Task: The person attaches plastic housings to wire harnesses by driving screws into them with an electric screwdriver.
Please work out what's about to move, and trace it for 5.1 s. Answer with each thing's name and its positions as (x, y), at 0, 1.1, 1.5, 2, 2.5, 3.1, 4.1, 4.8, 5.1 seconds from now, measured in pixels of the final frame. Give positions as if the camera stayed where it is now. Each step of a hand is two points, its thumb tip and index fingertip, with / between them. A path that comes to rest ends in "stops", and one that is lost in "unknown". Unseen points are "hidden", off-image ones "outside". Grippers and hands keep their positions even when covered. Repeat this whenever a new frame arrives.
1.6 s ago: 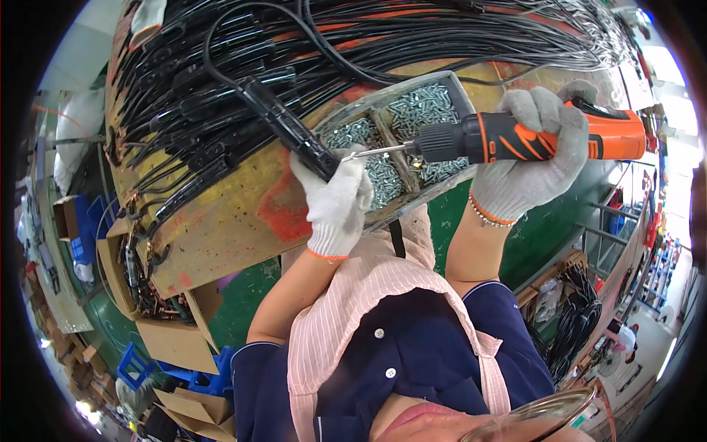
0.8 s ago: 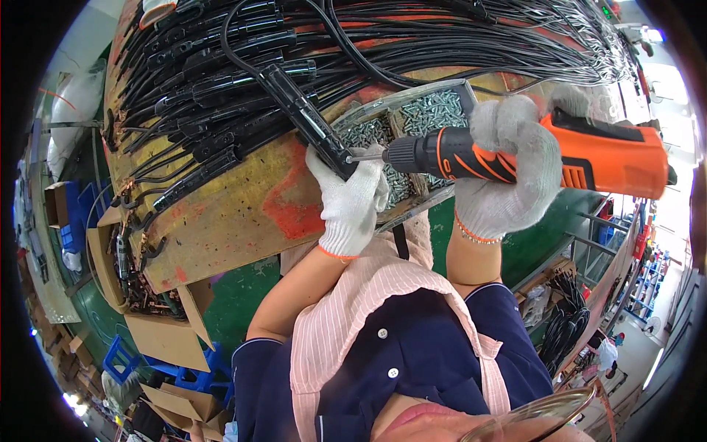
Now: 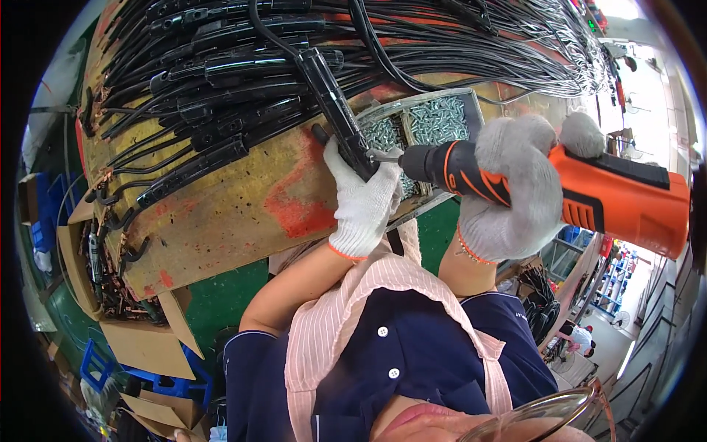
orange and black electric screwdriver: (547, 186) (558, 213) (496, 111) (465, 107) stops
black plastic housing with cable: (337, 114) outside outside outside stops
black plastic housing with cable: (193, 172) (193, 172) (193, 172) (193, 172) (258, 171) (159, 306) (220, 211) (322, 95) (346, 102)
small black and copper clamp lever: (135, 250) hidden hidden (137, 248) (131, 311) (125, 336) hidden hidden hidden
left hand: (395, 155)/(345, 137) (532, 54)/outside (416, 61)/(408, 23) (148, 256)/(139, 242) (133, 308)/(125, 307) (140, 345)/(131, 331) (148, 233)/(191, 166) (288, 88)/(260, 17) (317, 78)/(296, 4)
right hand: (526, 152)/(568, 103) (579, 210)/(589, 205) (495, 114)/(524, 90) (375, 125)/(374, 86) (298, 165)/(272, 147) (166, 282)/(147, 304) (218, 146)/(155, 162) outside outside

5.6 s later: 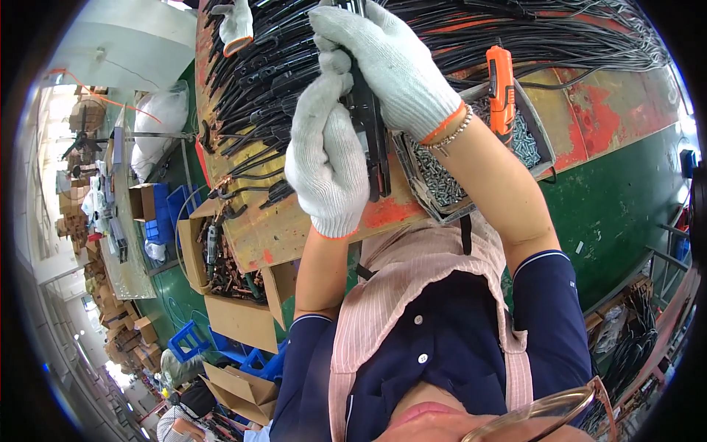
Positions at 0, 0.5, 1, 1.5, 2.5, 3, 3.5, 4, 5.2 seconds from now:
orange and black electric screwdriver: (500, 97) (500, 97) (508, 115) (577, 140) (542, 138) (540, 134) (555, 136) (562, 139) (522, 126)
black plastic housing with cable: (367, 110) (322, 95) (325, 170) (363, 132) (370, 132) (370, 131) (369, 128) (369, 130) (387, 128)
left hand: (342, 113)/(325, 73) (391, 144)/(355, 110) (378, 187)/(351, 167) (414, 154)/(405, 143) (425, 158)/(403, 141) (424, 156)/(400, 142) (422, 151)/(406, 145) (403, 143)/(411, 149) (375, 146)/(417, 153)
right hand: (322, 10)/(328, 27) (358, 73)/outside (498, 107)/(523, 78) (619, 134)/(612, 88) (534, 126)/(555, 97) (530, 122)/(551, 94) (556, 119)/(572, 100) (584, 117)/(587, 104) (523, 128)/(539, 63)

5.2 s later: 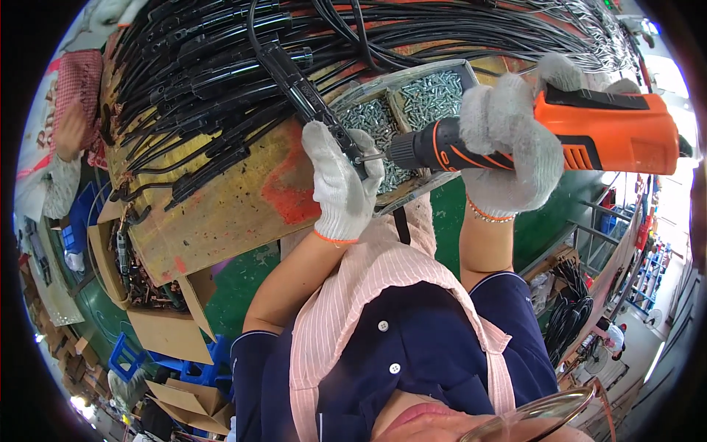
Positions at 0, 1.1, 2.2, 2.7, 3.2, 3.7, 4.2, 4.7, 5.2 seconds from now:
orange and black electric screwdriver: (536, 138) (578, 114) (562, 112) (505, 92) (484, 55) (411, 50) (626, 80) (615, 191) (601, 176)
black plastic housing with cable: (309, 105) (283, 108) (299, 106) (309, 104) (320, 102) (332, 110) (312, 98) (495, 62) outside
left hand: (298, 128)/(347, 136) (332, 130)/(334, 125) (371, 135)/(338, 121) (374, 137)/(338, 119) (376, 137)/(331, 120) (375, 148)/(334, 125) (367, 143)/(329, 116) (516, 145)/(507, 58) (532, 13)/outside
right hand: (523, 135)/(558, 68) (550, 109)/(581, 81) (586, 103)/(583, 91) (527, 83)/(535, 60) (484, 73)/(521, 18) (444, 76)/(512, 14) (491, 93)/(513, 75) (628, 196)/(630, 187) (601, 165)/(600, 162)

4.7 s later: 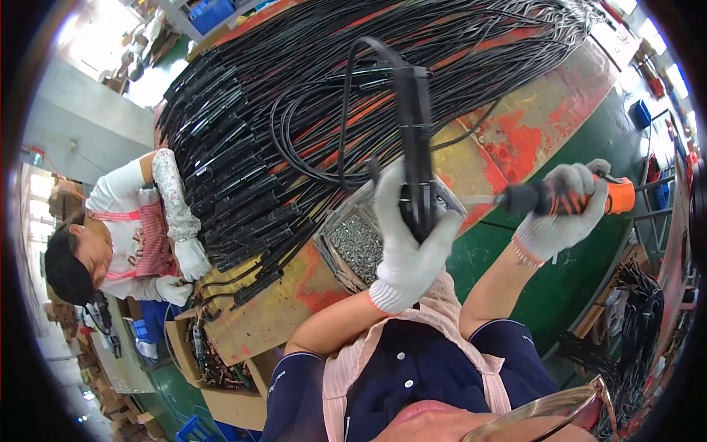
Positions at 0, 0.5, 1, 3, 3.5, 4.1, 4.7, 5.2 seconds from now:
orange and black electric screwdriver: (566, 198) (552, 190) (390, 182) (353, 197) (353, 197) (353, 197) (447, 180) (436, 206)
black plastic housing with cable: (415, 149) (325, 60) (358, 93) (358, 93) (358, 93) hidden hidden hidden
black plastic housing with cable: (257, 285) (257, 285) (257, 285) (281, 215) (309, 240) (264, 227) (293, 242) (292, 240)
left hand: (440, 215)/(381, 164) (416, 88)/(355, 49) (333, 240)/(320, 221) (278, 266)/(260, 246) (266, 250)/(247, 228) (312, 251)/(282, 231) (329, 253)/(318, 243) (324, 253)/(317, 245)
right hand: (606, 184)/(608, 171) (573, 170)/(575, 166) (407, 168)/(433, 129) (233, 170)/(240, 183) (251, 157)/(249, 171) (323, 185)/(329, 141) (469, 151)/(444, 136) (411, 203)/(420, 181)

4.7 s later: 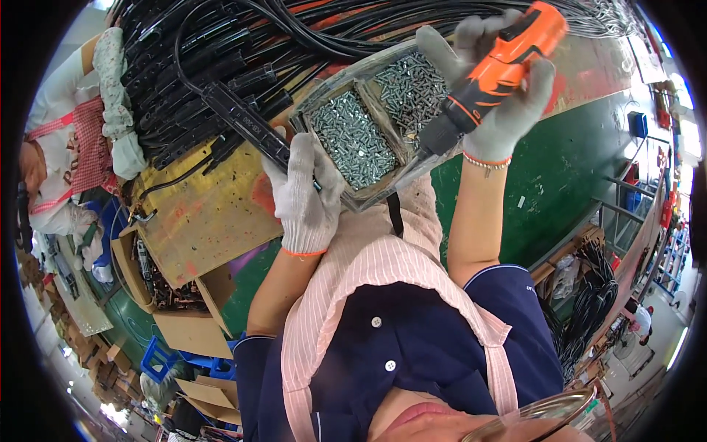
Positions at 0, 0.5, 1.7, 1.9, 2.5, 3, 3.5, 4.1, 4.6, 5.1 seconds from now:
orange and black electric screwdriver: (494, 80) (485, 104) (483, 99) (488, 101) (482, 90) (491, 108) (499, 130) (488, 135) (467, 112) (548, 81)
black plastic housing with cable: (252, 127) (249, 125) (269, 113) (270, 112) (272, 112) (269, 110) (274, 110) (278, 110) (282, 108) (261, 119)
left hand: (303, 142)/(287, 129) (296, 141)/(285, 131) (267, 138)/(312, 125) (270, 138)/(321, 133) (270, 137)/(320, 132) (270, 137)/(317, 134) (280, 132)/(319, 132) (284, 134)/(321, 131) (289, 135)/(307, 131) (325, 133)/(302, 117)
right hand: (536, 59)/(505, 30) (454, 90)/(471, 65) (507, 68)/(508, 49) (513, 69)/(514, 50) (496, 51)/(498, 32) (507, 78)/(514, 41) (500, 110)/(506, 61) (429, 103)/(492, 19) (384, 90)/outside (514, 50)/(550, 16)

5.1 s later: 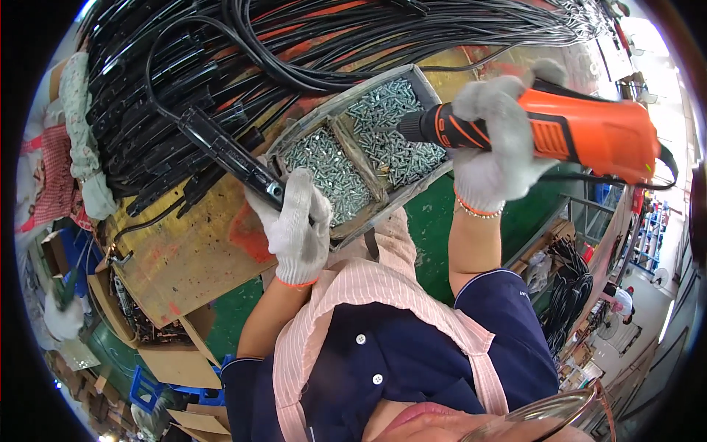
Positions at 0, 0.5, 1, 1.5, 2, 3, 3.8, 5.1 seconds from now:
orange and black electric screwdriver: (532, 129) (488, 117) (515, 117) (451, 120) (451, 119) (406, 141) (552, 175) (401, 100)
black plastic housing with cable: (232, 157) (228, 160) (240, 154) (253, 142) (251, 145) (263, 141) outside outside
black plastic housing with cable: (199, 190) (199, 190) (199, 190) (199, 190) (199, 190) (199, 190) (199, 190) (221, 184)
left hand: (301, 175)/(275, 156) (300, 175)/(267, 161) (315, 172)/(273, 158) (325, 174)/(280, 154) (323, 172)/(278, 154) (321, 179)/(282, 156) outside (149, 301)/(141, 290)
right hand: (504, 103)/(543, 62) (438, 93)/(474, 61) (539, 93)/(542, 77) (483, 81)/(487, 54) (473, 84)/(485, 53) (310, 140)/(351, 13) (572, 161)/(585, 149) (256, 161)/(241, 149)

